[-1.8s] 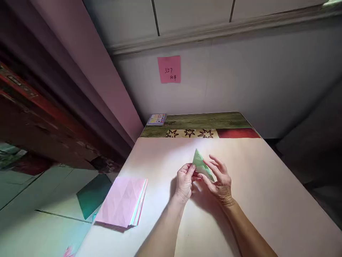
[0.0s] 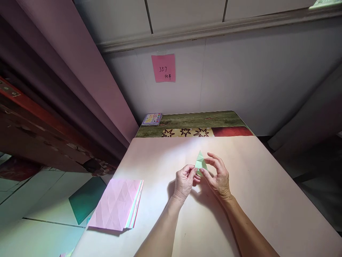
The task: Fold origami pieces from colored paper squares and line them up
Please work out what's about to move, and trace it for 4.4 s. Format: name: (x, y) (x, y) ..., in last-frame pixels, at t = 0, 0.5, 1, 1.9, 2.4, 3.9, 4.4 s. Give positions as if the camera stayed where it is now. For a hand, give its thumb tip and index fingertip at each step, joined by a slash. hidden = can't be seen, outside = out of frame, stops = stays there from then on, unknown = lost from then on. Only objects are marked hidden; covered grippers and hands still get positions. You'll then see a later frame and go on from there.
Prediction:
left hand: (198, 169)/(198, 171) (196, 167)/(197, 169) (195, 165)/(195, 167) (192, 164)/(195, 171) (196, 168)/(201, 167) (196, 168)/(198, 171) (192, 164)/(200, 171)
right hand: (202, 169)/(205, 161) (203, 168)/(204, 166) (202, 173)/(200, 167) (203, 173)/(199, 171) (204, 174)/(201, 172) (200, 173)/(199, 169) (200, 174)/(198, 171)

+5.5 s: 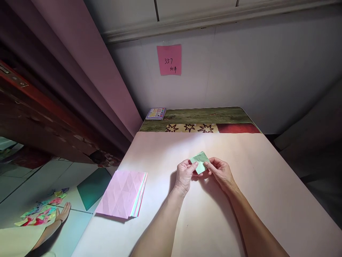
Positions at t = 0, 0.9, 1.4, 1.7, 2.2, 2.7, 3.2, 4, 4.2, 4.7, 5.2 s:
green origami paper: (200, 161) (199, 161) (200, 161) (200, 161) (201, 161) (200, 161) (199, 161) (200, 160) (201, 162) (199, 164) (201, 168)
left hand: (200, 162)/(199, 162) (197, 162)/(198, 162) (192, 157)/(199, 163) (199, 162)/(199, 163) (201, 163)/(198, 166) (201, 164)/(200, 164) (200, 163)/(200, 162) (201, 166)/(198, 154) (201, 166)/(200, 160) (199, 164)/(196, 162) (202, 166)/(199, 163)
right hand: (205, 163)/(207, 167) (209, 162)/(206, 164) (204, 165)/(205, 161) (203, 166)/(204, 159) (205, 164)/(208, 152) (206, 167)/(202, 164) (206, 166)/(202, 160) (204, 166)/(204, 157) (204, 165)/(203, 158) (204, 165)/(202, 163) (202, 165)/(203, 169)

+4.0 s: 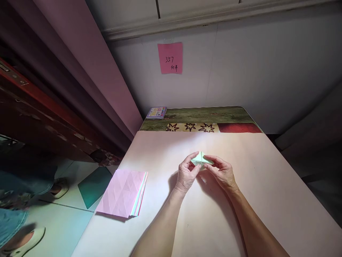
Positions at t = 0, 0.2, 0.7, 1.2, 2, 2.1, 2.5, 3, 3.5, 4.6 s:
green origami paper: (201, 160) (202, 161) (199, 164) (202, 168) (202, 172) (201, 175) (204, 165) (201, 161) (202, 163) (203, 164)
left hand: (202, 166)/(199, 153) (201, 166)/(201, 159) (200, 164)/(197, 162) (202, 165)/(200, 162) (200, 162)/(200, 167) (199, 162)/(198, 169) (206, 165)/(202, 172) (202, 161)/(200, 166) (200, 163)/(201, 165) (199, 162)/(197, 164)
right hand: (205, 166)/(205, 157) (205, 165)/(204, 158) (204, 165)/(203, 163) (203, 165)/(203, 168) (202, 166)/(203, 170) (201, 169)/(202, 171) (205, 162)/(206, 164) stops

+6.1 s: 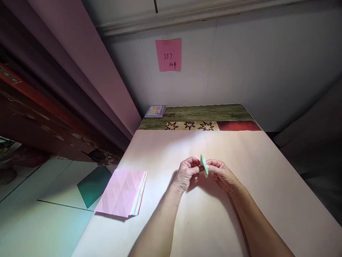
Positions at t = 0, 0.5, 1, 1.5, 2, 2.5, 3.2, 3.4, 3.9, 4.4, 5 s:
green origami paper: (204, 165) (203, 165) (202, 164) (201, 161) (203, 164) (199, 167) (195, 167) stops
left hand: (205, 169)/(201, 166) (201, 166)/(199, 165) (201, 163)/(198, 161) (202, 163)/(192, 152) (204, 165)/(203, 165) (194, 161)/(195, 155) (194, 159)/(198, 155) (194, 160)/(197, 156) (190, 173)/(193, 171) (191, 167)/(193, 168) (190, 163)/(190, 164)
right hand: (205, 166)/(204, 168) (207, 163)/(207, 167) (205, 161)/(206, 167) (203, 162)/(203, 156) (206, 159)/(205, 159) (201, 166)/(204, 173) (201, 168)/(203, 173) (203, 170)/(197, 167) (199, 170)/(197, 168) (198, 165)/(200, 168) (198, 163)/(200, 163)

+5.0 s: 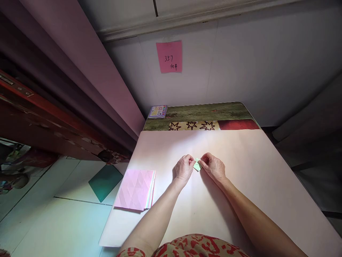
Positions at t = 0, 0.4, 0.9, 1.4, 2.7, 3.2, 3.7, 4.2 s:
green origami paper: (197, 165) (198, 165) (198, 169) (199, 166) (196, 171) (196, 170) (196, 171) (195, 173)
left hand: (194, 162)/(194, 162) (192, 164)/(194, 163) (194, 170)/(195, 165) (194, 168)/(198, 169) (193, 174)/(195, 173) (194, 181)/(198, 171) (202, 193)/(198, 175) (197, 191)/(192, 173)
right hand: (201, 161)/(203, 161) (203, 162)/(202, 162) (203, 166)/(203, 167) (205, 166)/(202, 168) (200, 170)/(200, 170) (204, 179)/(198, 173) (200, 174)/(200, 175) (198, 175)/(201, 174)

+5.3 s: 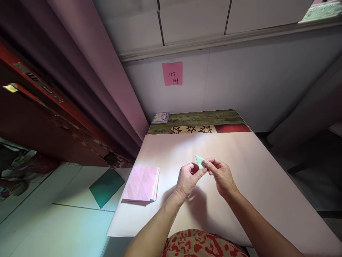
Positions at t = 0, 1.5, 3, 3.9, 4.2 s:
green origami paper: (200, 162) (203, 162) (202, 174) (199, 170) (201, 169)
left hand: (205, 167)/(202, 173) (204, 169)/(200, 166) (204, 173)/(199, 163) (198, 163)/(195, 165) (203, 175)/(200, 168)
right hand: (204, 161)/(205, 165) (207, 163)/(206, 166) (203, 169)/(204, 173) (204, 172)/(200, 168) (205, 171)/(202, 168)

